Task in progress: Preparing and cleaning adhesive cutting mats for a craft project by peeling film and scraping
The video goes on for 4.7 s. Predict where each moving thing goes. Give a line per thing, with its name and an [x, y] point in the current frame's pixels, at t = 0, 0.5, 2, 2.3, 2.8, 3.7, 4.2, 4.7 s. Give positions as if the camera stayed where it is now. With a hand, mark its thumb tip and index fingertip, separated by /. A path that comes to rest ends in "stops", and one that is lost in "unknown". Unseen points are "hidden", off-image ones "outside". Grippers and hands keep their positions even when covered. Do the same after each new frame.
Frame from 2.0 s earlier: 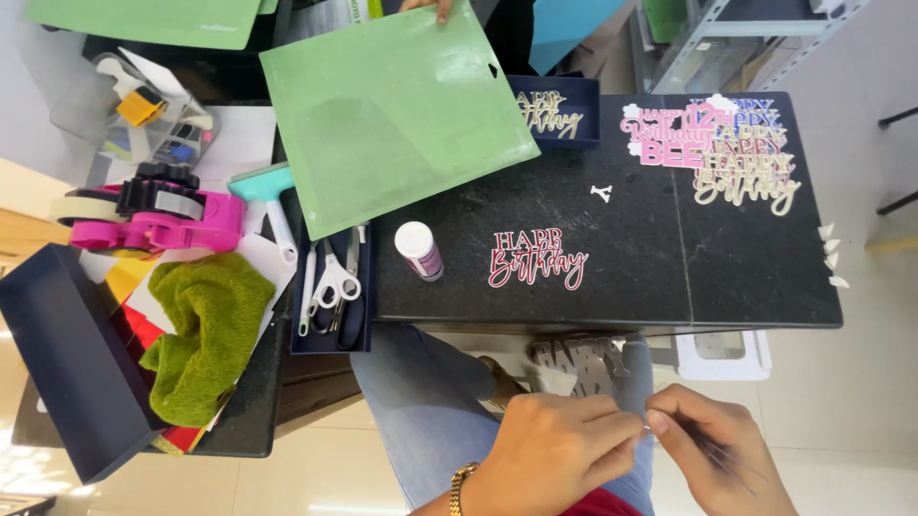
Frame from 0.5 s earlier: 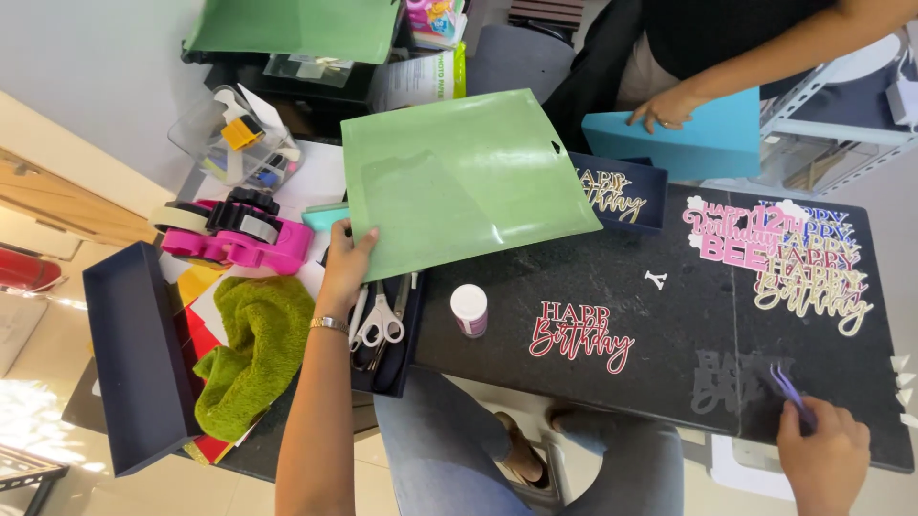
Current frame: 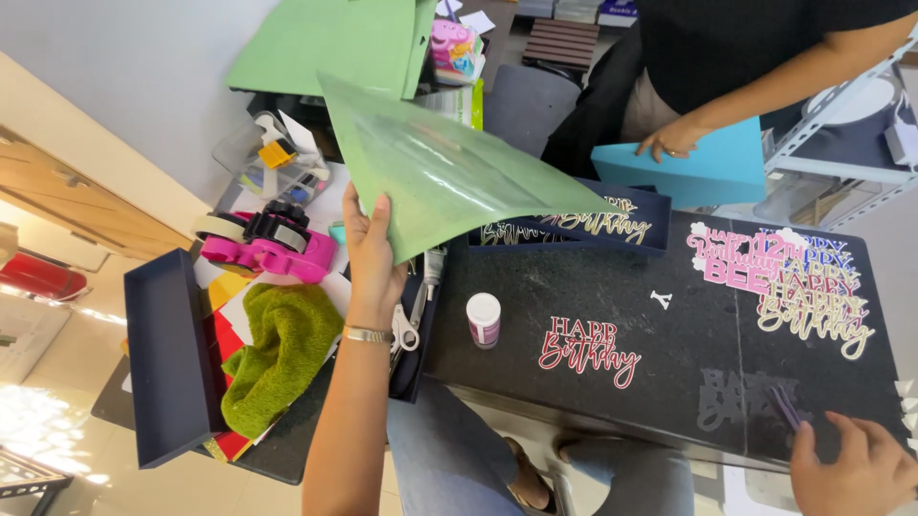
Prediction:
green cutting mat: [438, 169] [711, 293] outside outside outside outside outside outside
left hand: [383, 199]/[369, 179] [524, 392]/[544, 347] outside outside outside outside outside outside/[637, 514]
right hand: [814, 421]/[834, 414] outside outside outside outside outside outside outside

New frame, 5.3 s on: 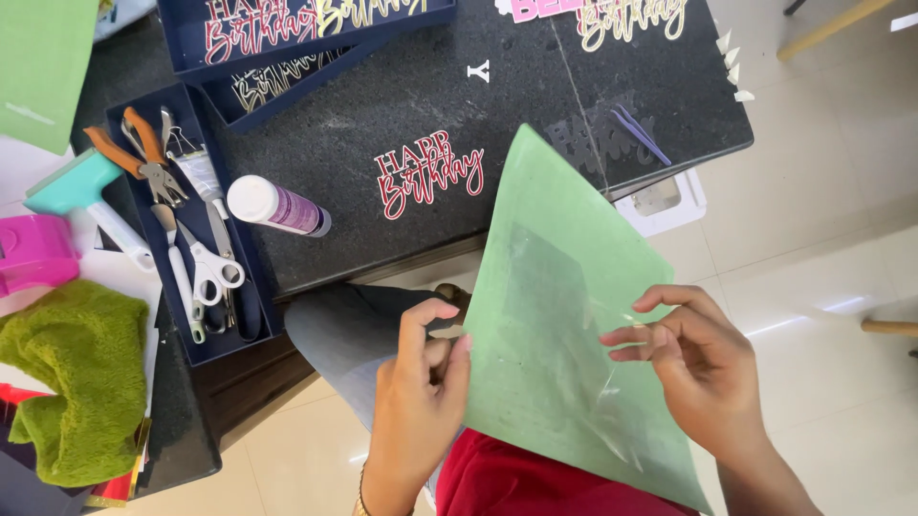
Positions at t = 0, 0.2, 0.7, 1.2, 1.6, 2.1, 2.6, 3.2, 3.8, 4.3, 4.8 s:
green cutting mat: [581, 322] [572, 303] [589, 287] [588, 284] [570, 280] [579, 283] [589, 308] [596, 312] [614, 300] [574, 302] [601, 301]
clear plastic film: [581, 358] [569, 347] [550, 316] [544, 317] [538, 312] [537, 319] [575, 302] [596, 261] [574, 275] [552, 337] [565, 323]
left hand: [466, 346]/[460, 322] [466, 342]/[463, 309] [485, 361]/[466, 303] [480, 368]/[462, 303] [479, 367]/[475, 304] [469, 371]/[475, 318] [466, 380]/[481, 319] [474, 384]/[504, 325] [479, 387]/[505, 326] [497, 359]/[511, 319] [513, 365]/[525, 343]
right hand: [645, 340]/[634, 358] [622, 332]/[622, 368] [622, 307]/[628, 341] [576, 337]/[606, 327] [555, 375]/[552, 301] [589, 365]/[584, 362] [660, 304]/[660, 303] [694, 222]/[698, 231] [647, 271]/[642, 276] [645, 353]/[613, 329] [588, 284]/[589, 281]

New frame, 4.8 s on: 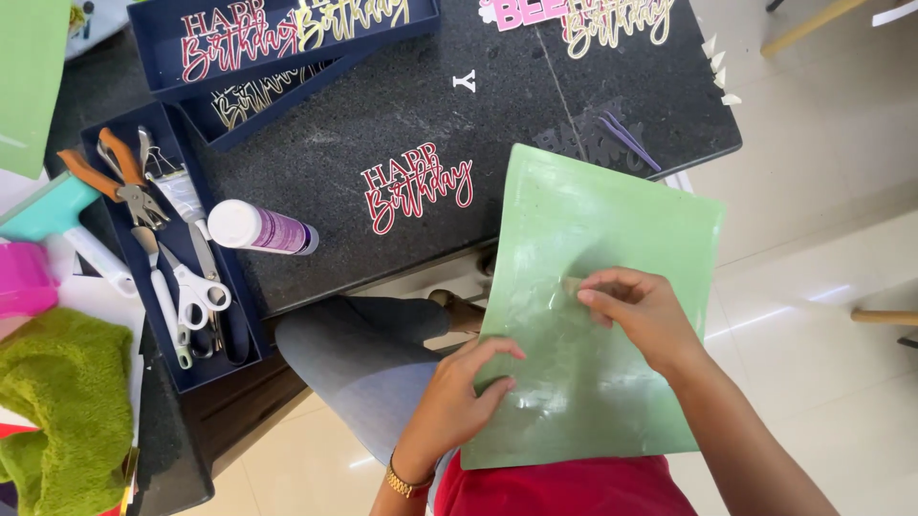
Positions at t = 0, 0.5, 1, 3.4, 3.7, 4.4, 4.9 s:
green cutting mat: [595, 315] [599, 310] [601, 307] [499, 147] [494, 229] [444, 303] [423, 268]
clear plastic film: [559, 337] [554, 358] [561, 354] hidden hidden hidden hidden
left hand: [508, 383]/[520, 360] [509, 385]/[512, 368] [515, 386]/[518, 371] [434, 301]/[363, 224] [440, 410]/[325, 283] [445, 474]/[473, 456] [455, 491]/[475, 464]
right hand: [581, 297]/[582, 294] [601, 336]/[612, 343] [560, 329]/[568, 334] [749, 222]/[786, 168] [497, 453]/[472, 361] [475, 478]/[488, 374] [466, 481]/[470, 377]

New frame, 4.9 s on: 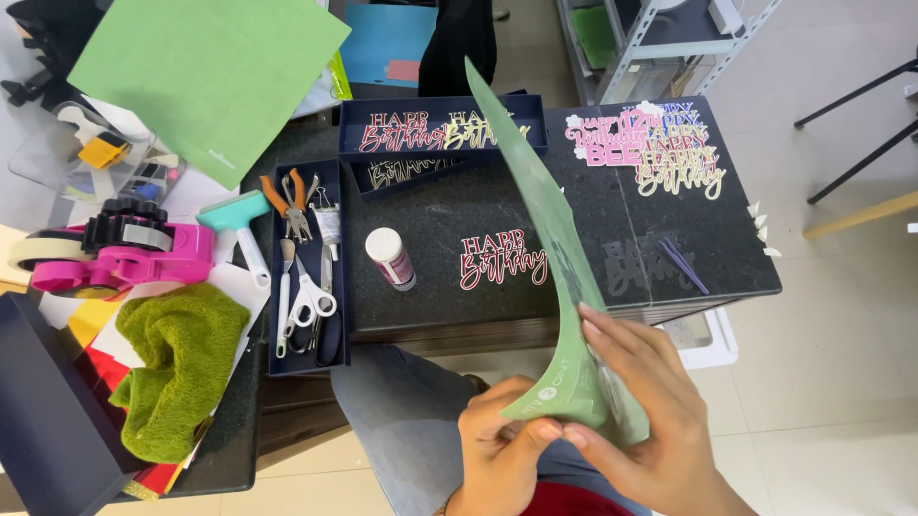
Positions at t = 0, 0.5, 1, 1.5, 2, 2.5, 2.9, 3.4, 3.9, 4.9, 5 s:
left hand: [556, 424]/[562, 426] [583, 428]/[585, 407] [588, 430]/[588, 408] [582, 429]/[584, 412] [589, 430]/[585, 410] [591, 429]/[586, 405] [590, 430]/[586, 405] [583, 427]/[581, 408] [581, 428]/[582, 411] [592, 432]/[587, 414] [593, 432]/[587, 414]
right hand: [569, 414]/[590, 330] [588, 392]/[589, 367] [597, 390]/[591, 373] [612, 389]/[594, 375] [597, 394]/[594, 378] [591, 393]/[590, 373] [592, 390]/[589, 372] [608, 387]/[594, 372] [578, 414]/[594, 374] [592, 401]/[593, 377] [592, 401]/[592, 377]

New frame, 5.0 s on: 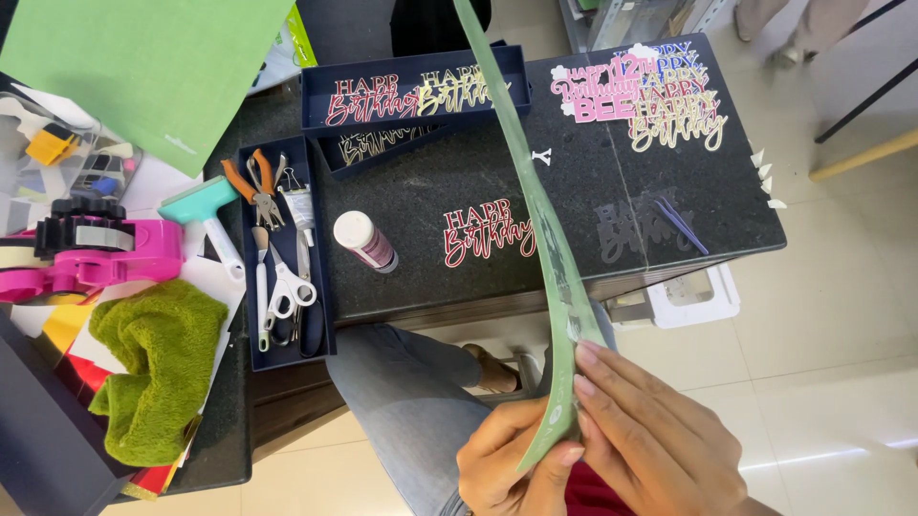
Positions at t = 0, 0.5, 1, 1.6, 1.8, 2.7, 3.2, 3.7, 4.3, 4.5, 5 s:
green cutting mat: [552, 244] [555, 237] [555, 248] [551, 241] [557, 236] [592, 241] [550, 249] [554, 229] [569, 250] [546, 287] [590, 271]
left hand: [578, 437]/[572, 416] [572, 437]/[572, 412] [559, 433]/[563, 411] [554, 436]/[561, 417] [565, 432]/[568, 409] [514, 407]/[523, 388] [446, 381]/[459, 345] [494, 404]/[503, 403] [424, 421]/[438, 450] [444, 478]/[469, 483] outside/[514, 504]
right hand: [574, 405]/[574, 379] [577, 404]/[576, 383] [568, 410]/[582, 376] [566, 415]/[578, 381] [576, 399]/[576, 385] [538, 443]/[592, 388] [552, 443]/[567, 395] [511, 417]/[530, 371] [478, 453]/[512, 405] [496, 494]/[535, 444] outside/[542, 481]

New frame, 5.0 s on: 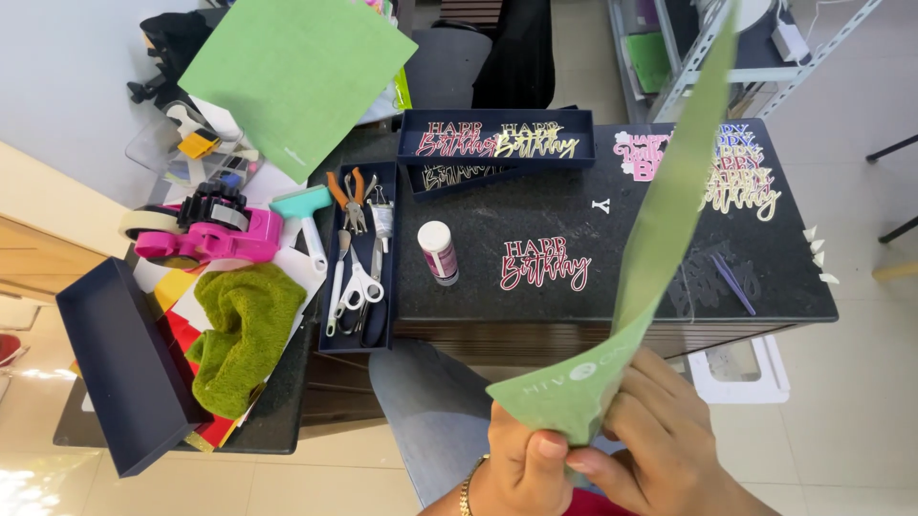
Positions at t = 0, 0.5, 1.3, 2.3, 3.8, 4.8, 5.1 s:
green cutting mat: [653, 251] [664, 274] [679, 242] [701, 365] [665, 352] [708, 363] [698, 355]
left hand: [542, 434]/[565, 446] [540, 435]/[558, 445] [580, 433]/[594, 406] [501, 370]/[530, 369] [609, 361]/[624, 373] [657, 369]/[670, 359] [652, 369]/[668, 355]
right hand: [575, 459]/[593, 426] [584, 435]/[613, 425] [601, 380]/[648, 417] [702, 358]/[755, 321] [671, 354]/[683, 343] [708, 368]/[724, 354] [698, 361]/[701, 367]

